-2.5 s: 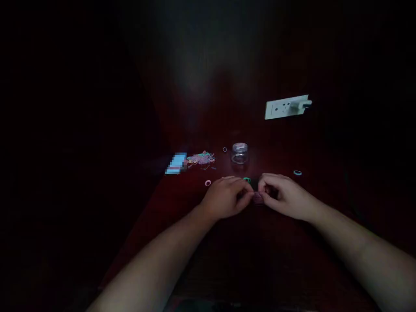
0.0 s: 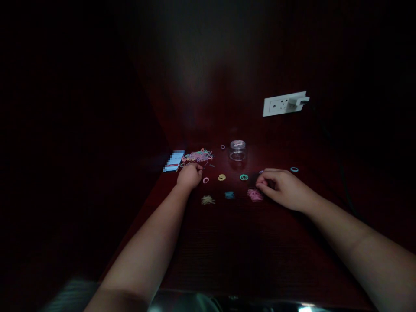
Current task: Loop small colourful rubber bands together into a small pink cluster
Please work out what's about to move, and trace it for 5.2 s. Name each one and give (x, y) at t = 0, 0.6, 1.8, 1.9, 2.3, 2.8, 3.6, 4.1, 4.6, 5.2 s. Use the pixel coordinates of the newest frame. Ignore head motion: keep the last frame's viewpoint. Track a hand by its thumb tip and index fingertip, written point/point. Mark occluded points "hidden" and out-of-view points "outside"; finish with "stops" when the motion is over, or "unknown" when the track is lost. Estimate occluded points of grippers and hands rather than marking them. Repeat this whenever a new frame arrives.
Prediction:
small teal rubber band: hidden (202, 171) (248, 183) (248, 184) (249, 184) (249, 188) stops
left hand: (200, 171)/(201, 170) (201, 170)/(200, 172) (243, 185)/(242, 185) (243, 185)/(242, 185) (241, 184)/(240, 184) (246, 189)/(245, 189) (243, 188)/(245, 187) (243, 187)/(246, 186) (244, 186)/(246, 186) (247, 188)/(249, 187)
right hand: (257, 184)/(260, 189) (257, 184)/(261, 189) (252, 186)/(251, 189) (252, 185)/(251, 189) (254, 183)/(254, 188) (254, 187)/(254, 192) stops

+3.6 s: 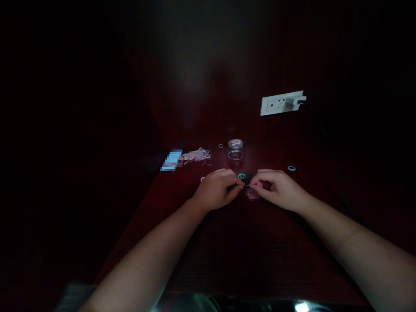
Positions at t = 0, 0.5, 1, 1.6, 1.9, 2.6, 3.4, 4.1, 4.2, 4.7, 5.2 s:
small teal rubber band: (247, 185) (247, 185) (247, 185) (249, 187) (248, 186) (247, 188) (244, 188) (225, 188) (226, 190) stops
left hand: (241, 187)/(243, 187) (240, 187)/(243, 185) (241, 186)/(243, 186) (245, 188)/(247, 187) (244, 188)/(246, 186) (242, 188)/(242, 190) (237, 188)/(237, 189) (219, 186)/(219, 188) (220, 188)/(220, 190) (221, 190)/(222, 193) (221, 193)/(222, 195)

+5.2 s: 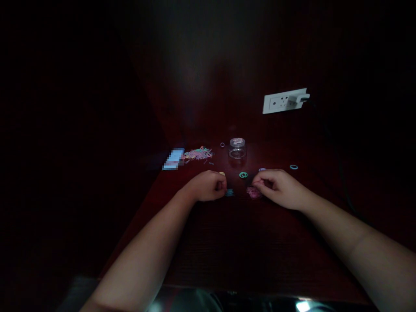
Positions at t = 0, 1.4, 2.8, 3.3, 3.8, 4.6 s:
small blue rubber band: (211, 164) (211, 164) (211, 164) (211, 163) (232, 171) (248, 184)
left hand: (222, 192)/(224, 193) (231, 197)/(228, 187) (207, 167)/(212, 165) (208, 167)/(212, 163) (228, 171)/(228, 170) (245, 186)/(245, 182)

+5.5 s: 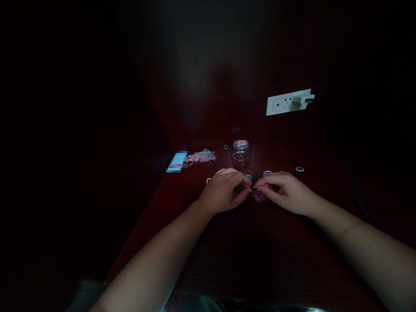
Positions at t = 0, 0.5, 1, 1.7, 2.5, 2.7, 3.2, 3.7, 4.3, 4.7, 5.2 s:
small blue rubber band: (254, 189) (253, 190) (249, 188) (233, 194) hidden hidden hidden hidden hidden hidden hidden
small purple rubber band: hidden hidden hidden hidden hidden hidden (219, 162) (252, 180) (255, 182) stops
left hand: (250, 190)/(249, 187) (251, 191)/(252, 187) (242, 188)/(246, 188) (228, 193)/(233, 192) (201, 171)/(206, 166) (207, 170)/(210, 167) (216, 166)/(218, 165) (246, 183)/(248, 180) (251, 185)/(253, 182) (250, 186)/(253, 183) (251, 189)/(253, 182)
right hand: (257, 189)/(254, 192) (257, 189)/(253, 188) (256, 190)/(256, 193) (257, 189)/(256, 192) (258, 187)/(259, 193) (258, 184)/(260, 192) (283, 161)/(281, 167) (260, 183)/(259, 177) (259, 183)/(256, 183) (260, 183)/(258, 186) (259, 185)/(258, 188)

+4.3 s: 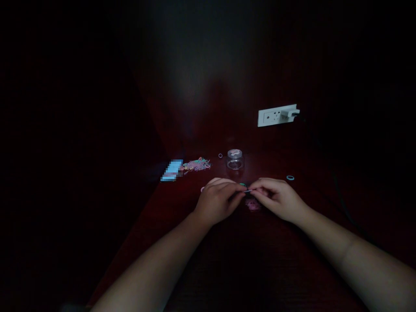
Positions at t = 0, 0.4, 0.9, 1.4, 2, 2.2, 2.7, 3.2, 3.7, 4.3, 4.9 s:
left hand: (244, 194)/(246, 191) (243, 195)/(246, 193) (244, 198)/(247, 192) (244, 197)/(244, 196) (244, 198)/(243, 196) (243, 197)/(244, 195) (244, 197)/(244, 196) (244, 197)/(243, 197) (243, 198)/(243, 198) (244, 201)/(243, 202) (243, 201)/(242, 203)
right hand: (252, 192)/(249, 193) (252, 193)/(251, 195) (252, 194)/(251, 197) (252, 195)/(250, 198) (253, 194)/(251, 196) (252, 194)/(251, 197) (253, 194)/(252, 197) (252, 196)/(253, 199) (252, 196)/(253, 200) (253, 198)/(254, 203) (250, 200)/(252, 204)

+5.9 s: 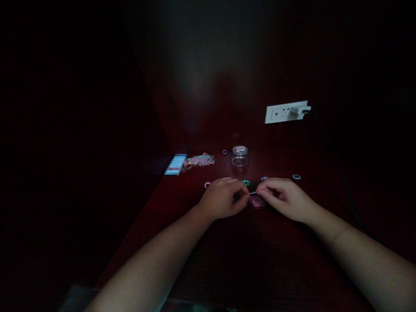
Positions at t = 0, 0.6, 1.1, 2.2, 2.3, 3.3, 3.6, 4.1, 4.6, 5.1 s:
small purple rubber band: (253, 193) (253, 191) (288, 189) hidden hidden hidden hidden hidden hidden hidden
left hand: (248, 197)/(247, 197) (247, 197)/(247, 197) (244, 196)/(243, 197) (199, 167)/(201, 166) (195, 171)/(195, 168) (202, 165)/(203, 165) (197, 162)/(198, 163) (195, 165)/(196, 163) (193, 165)/(195, 163) (189, 166)/(190, 163)
right hand: (257, 193)/(260, 199) (259, 193)/(262, 199) (293, 189)/(297, 193) (288, 177)/(288, 181) (282, 177)/(283, 181) (274, 178)/(277, 185) (274, 178)/(277, 185) (273, 180)/(275, 186) stops

